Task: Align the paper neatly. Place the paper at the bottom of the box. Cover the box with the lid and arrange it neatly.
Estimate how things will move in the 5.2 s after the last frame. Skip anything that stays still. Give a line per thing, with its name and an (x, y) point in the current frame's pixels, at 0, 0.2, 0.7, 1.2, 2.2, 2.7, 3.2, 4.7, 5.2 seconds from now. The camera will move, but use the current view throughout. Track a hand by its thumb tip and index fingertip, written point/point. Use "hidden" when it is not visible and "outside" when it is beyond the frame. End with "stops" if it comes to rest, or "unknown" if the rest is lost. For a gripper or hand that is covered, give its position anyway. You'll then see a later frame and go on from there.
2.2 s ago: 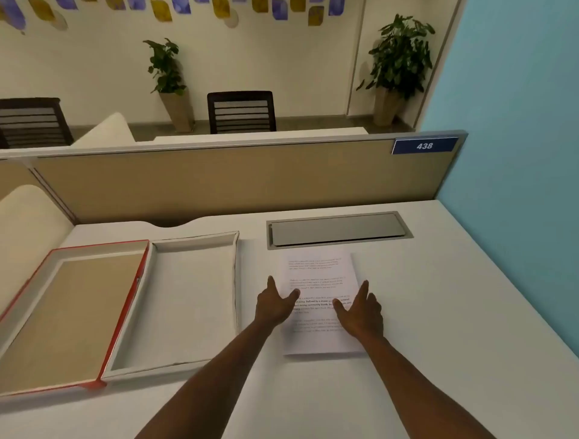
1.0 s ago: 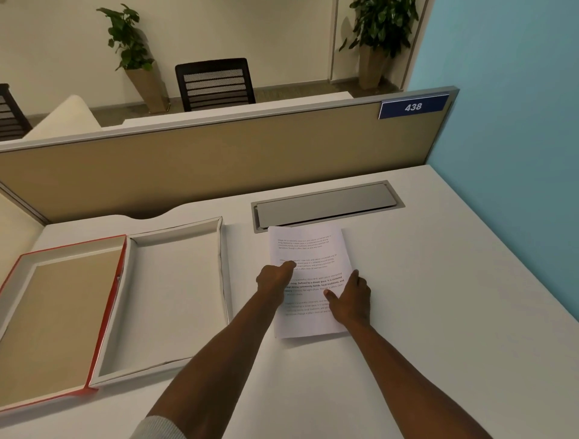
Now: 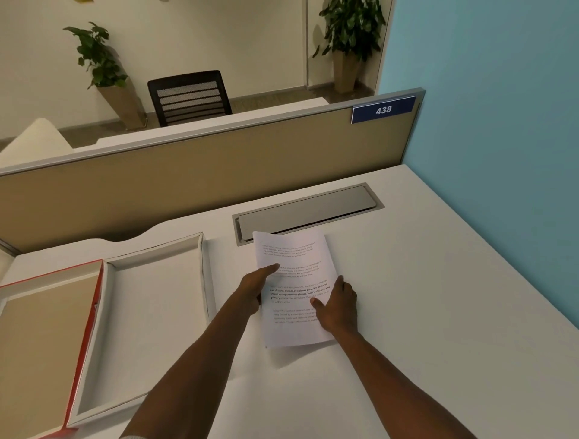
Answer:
stack of printed white paper: (297, 288) (299, 288) (307, 281) (297, 265) (181, 297) (135, 312) (142, 315) (100, 335) (100, 335)
left hand: (279, 269)/(275, 272) (282, 272)/(279, 269) (284, 273)/(279, 260) (274, 279)/(261, 254) (141, 288)/(143, 285) (104, 305)/(115, 304) (123, 323)/(112, 302) (16, 386)/(12, 368) outside
right hand: (311, 298)/(342, 277) (312, 297)/(343, 276) (330, 252)/(332, 255) (324, 263)/(328, 252) (220, 282)/(229, 266) (167, 296)/(185, 281) (175, 304)/(195, 284) (53, 426)/(63, 399) (59, 434)/(63, 427)

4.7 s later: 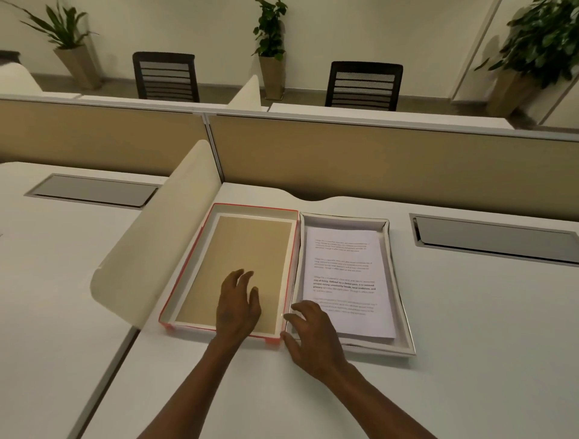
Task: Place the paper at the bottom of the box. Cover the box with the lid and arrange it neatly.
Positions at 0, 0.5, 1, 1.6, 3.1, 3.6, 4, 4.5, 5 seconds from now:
red-edged box lid: (238, 270) (242, 271) (239, 265) (259, 251) (351, 279) (350, 292) (349, 276) (346, 280) (343, 278)
left hand: (254, 291)/(248, 275) (199, 296)/(175, 278) (178, 275)/(175, 266) (243, 254)/(227, 227) (289, 284)/(288, 265) (293, 291)/(289, 275) (298, 278)/(295, 263) (298, 285)/(292, 267) (309, 316)/(289, 285)
right hand: (281, 336)/(284, 318) (277, 344)/(278, 339) (274, 341)/(277, 334) (256, 200)/(259, 208) (423, 286)/(412, 287) (406, 304)/(410, 295) (402, 289)/(404, 280) (398, 292)/(401, 282) (375, 316)/(400, 297)

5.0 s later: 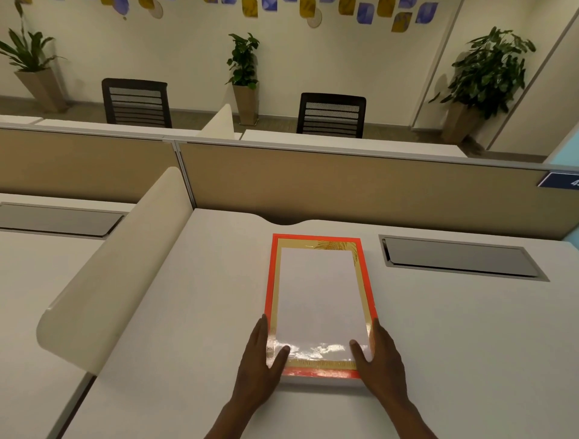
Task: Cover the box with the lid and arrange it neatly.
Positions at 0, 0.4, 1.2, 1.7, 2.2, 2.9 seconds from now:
left hand: (285, 347)/(264, 315) (274, 345)/(259, 317) (274, 352)/(260, 328) (269, 348)/(258, 322) (268, 349)/(256, 323) (266, 350)/(252, 327)
right hand: (351, 342)/(374, 320) (342, 357)/(372, 329) (267, 272)/(280, 245) (312, 274)/(337, 254) (334, 315)/(359, 296) (345, 362)/(367, 330)

